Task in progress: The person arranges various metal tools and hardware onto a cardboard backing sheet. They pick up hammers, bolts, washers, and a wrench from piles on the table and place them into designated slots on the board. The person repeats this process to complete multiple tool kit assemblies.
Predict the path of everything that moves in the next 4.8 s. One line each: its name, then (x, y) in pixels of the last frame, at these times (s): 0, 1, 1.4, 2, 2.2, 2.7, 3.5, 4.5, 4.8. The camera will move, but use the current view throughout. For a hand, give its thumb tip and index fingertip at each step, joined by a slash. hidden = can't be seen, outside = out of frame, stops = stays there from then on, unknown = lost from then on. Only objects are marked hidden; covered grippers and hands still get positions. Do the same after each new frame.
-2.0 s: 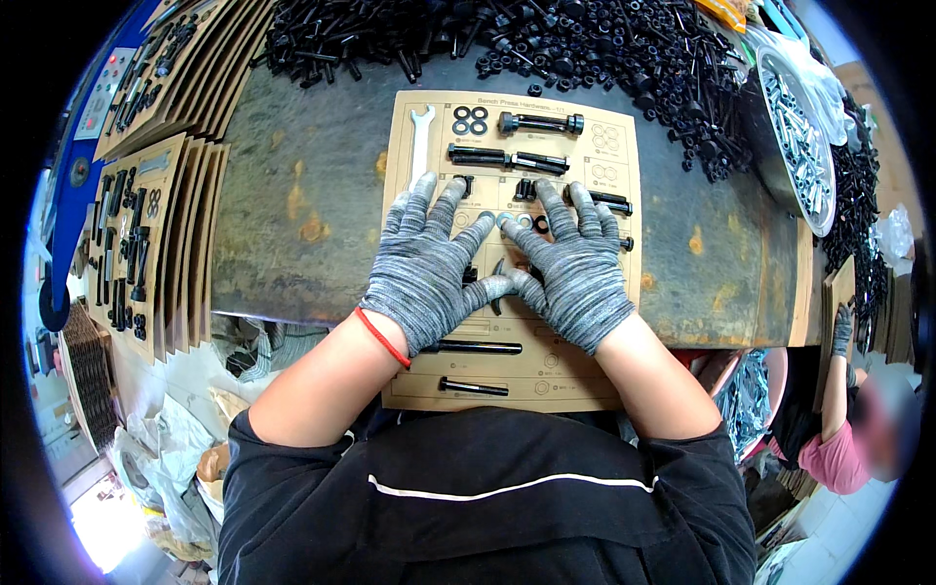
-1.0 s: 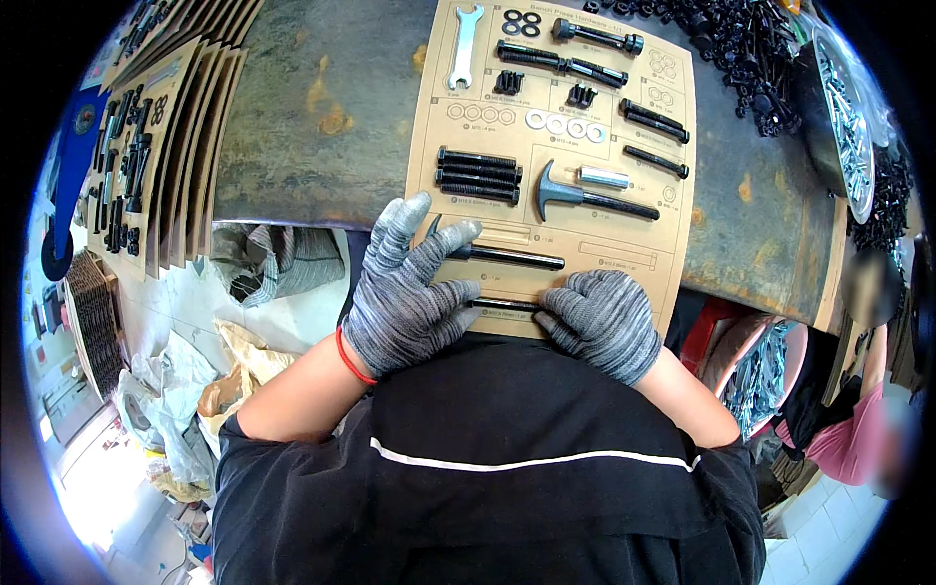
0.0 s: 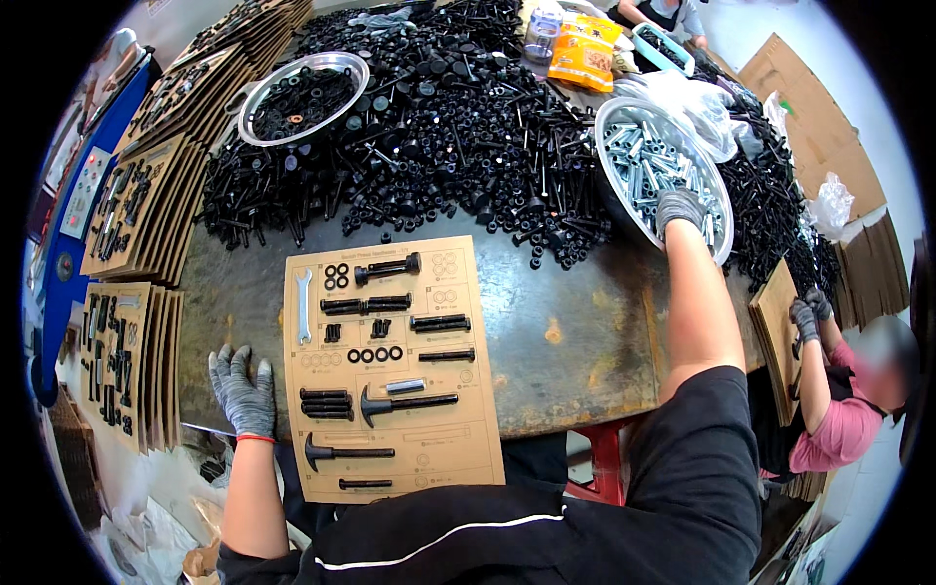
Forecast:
printed cardboard backing sheet: (389, 369) (389, 369) (389, 369) (389, 369) (389, 369) (389, 369) (358, 372) (354, 360) (357, 360)
long black hex bolt: hidden hidden (436, 428) (415, 431) stops
long silver metal sleeve: hidden (494, 335) (458, 437) (311, 446) stops
right hand: (662, 194)/(674, 195) (496, 336)/(500, 324) (461, 432)/(469, 419) (361, 434)/(343, 419) (360, 435)/(352, 425) (477, 392)/(473, 374) (445, 376)/(451, 339) (511, 214)/(520, 201) (523, 253)/(525, 238)

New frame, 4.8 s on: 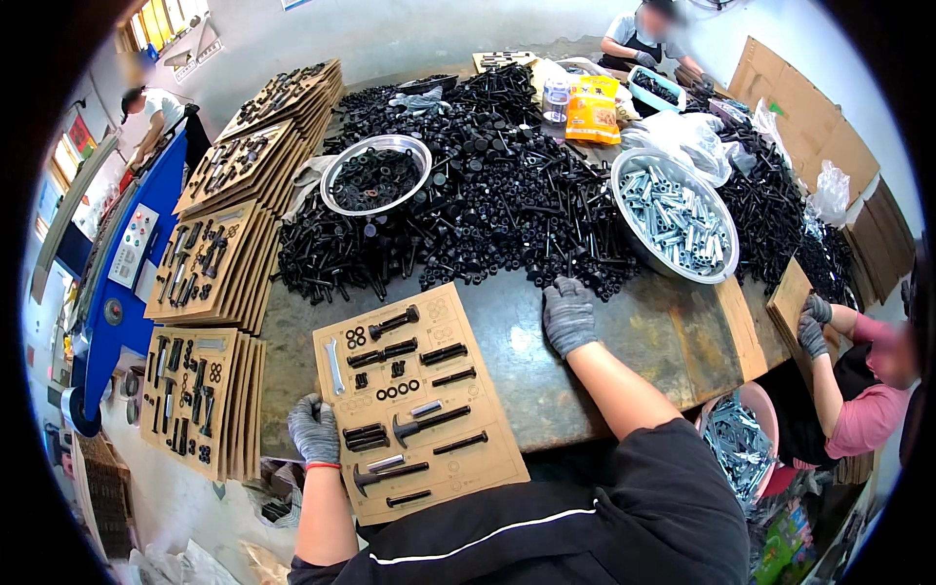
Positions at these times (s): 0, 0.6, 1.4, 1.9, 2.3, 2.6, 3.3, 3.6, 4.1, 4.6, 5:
bunch of four black nuts: hidden hidden hidden hidden (553, 312) (548, 312) (556, 325) (560, 328) (498, 318) (434, 308) (434, 308)
left hand: (323, 407)/(317, 401) (322, 407)/(314, 400) (323, 407)/(316, 401) (455, 338)/(450, 318) (544, 328)/(537, 312) (536, 326)/(523, 322) (556, 348)/(545, 331) (550, 362)/(538, 347) (434, 323)/(423, 304) (444, 322)/(432, 286) (536, 317)/(526, 296)
right hand: (548, 300)/(548, 288) (532, 286)/(551, 266) (522, 336)/(535, 305) (550, 336)/(549, 313) (562, 322)/(563, 308) (557, 318)/(555, 306) (563, 334)/(558, 318) (561, 337)/(561, 321) (471, 331)/(479, 313) (469, 309)/(466, 285) (551, 316)/(556, 307)

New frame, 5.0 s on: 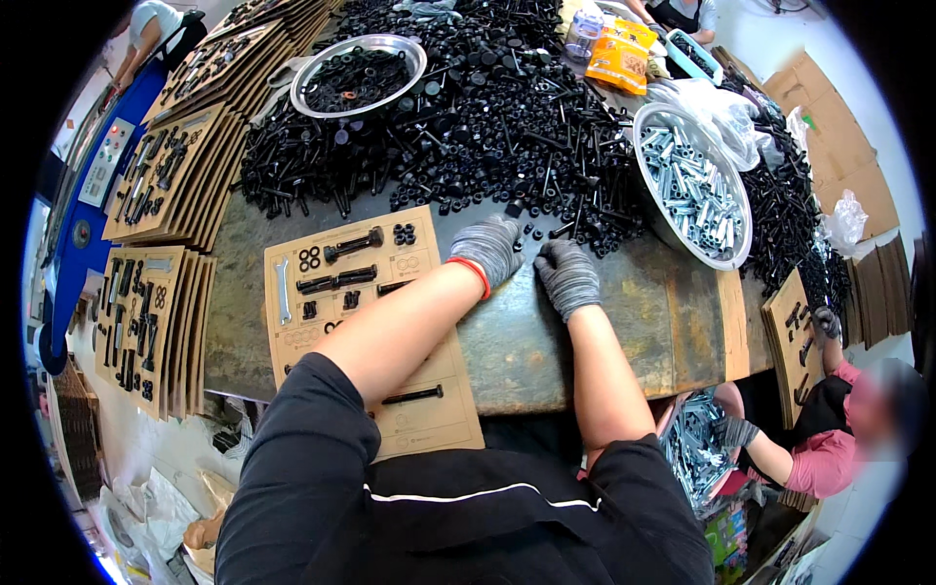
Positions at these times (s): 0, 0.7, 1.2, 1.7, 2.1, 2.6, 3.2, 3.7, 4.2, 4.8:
bunch of four black nuts: hidden hidden hidden (279, 342) (299, 337) stops
pair of black nuts: hidden hidden hidden hidden hidden hidden (507, 214) (448, 244) (408, 264) (408, 264)
left hand: (520, 261)/(512, 234) (514, 241)/(508, 226) (419, 268)/(413, 257) (288, 344)/(284, 331) (302, 342)/(298, 330) (284, 354)/(273, 336) (273, 343)/(265, 336) stops
right hand: (537, 262)/(543, 253) (528, 252)/(542, 225) (527, 271)/(534, 266) (506, 260)/(510, 249) (327, 337)/(327, 326) (401, 271)/(405, 253) (519, 229)/(524, 217) (453, 247)/(452, 234) (451, 227)/(453, 210) (476, 216)/(483, 196)

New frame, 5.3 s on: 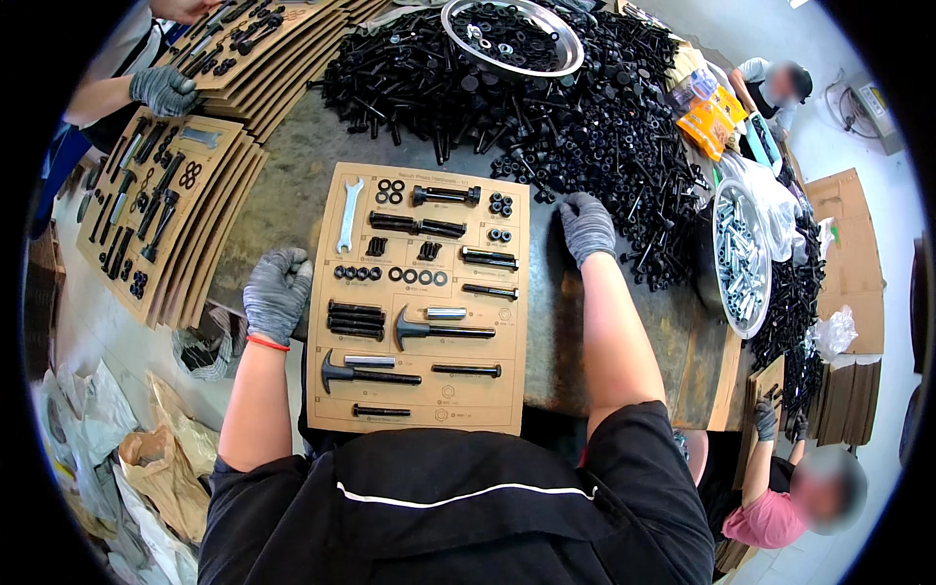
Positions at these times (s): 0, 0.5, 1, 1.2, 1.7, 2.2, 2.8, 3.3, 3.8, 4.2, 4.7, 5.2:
printed cardboard backing sheet: (421, 297) (421, 297) (421, 297) (421, 297) (421, 297) (421, 297) (421, 297) (421, 297) (421, 297) (417, 298) (421, 294) (327, 215)
left hand: (306, 268)/(301, 258) (306, 268)/(300, 259) (311, 270)/(305, 260) (314, 269)/(309, 261) (306, 265)/(301, 254) (307, 262)/(301, 252) (311, 263)/(306, 252) (308, 259)/(302, 248) (316, 286)/(300, 262) (322, 279)/(323, 262) (320, 283)/(328, 259) (197, 263)/(208, 224)
right hand: (561, 209)/(567, 201) (553, 203)/(561, 196) (553, 194)/(565, 195) (542, 206)/(549, 202) (549, 287)/(550, 277) (510, 317)/(511, 303) (523, 345)/(527, 333) (450, 397)/(455, 383) (453, 414)/(460, 394) (513, 329)/(535, 299) (537, 321)/(547, 291) (501, 143)/(495, 120)

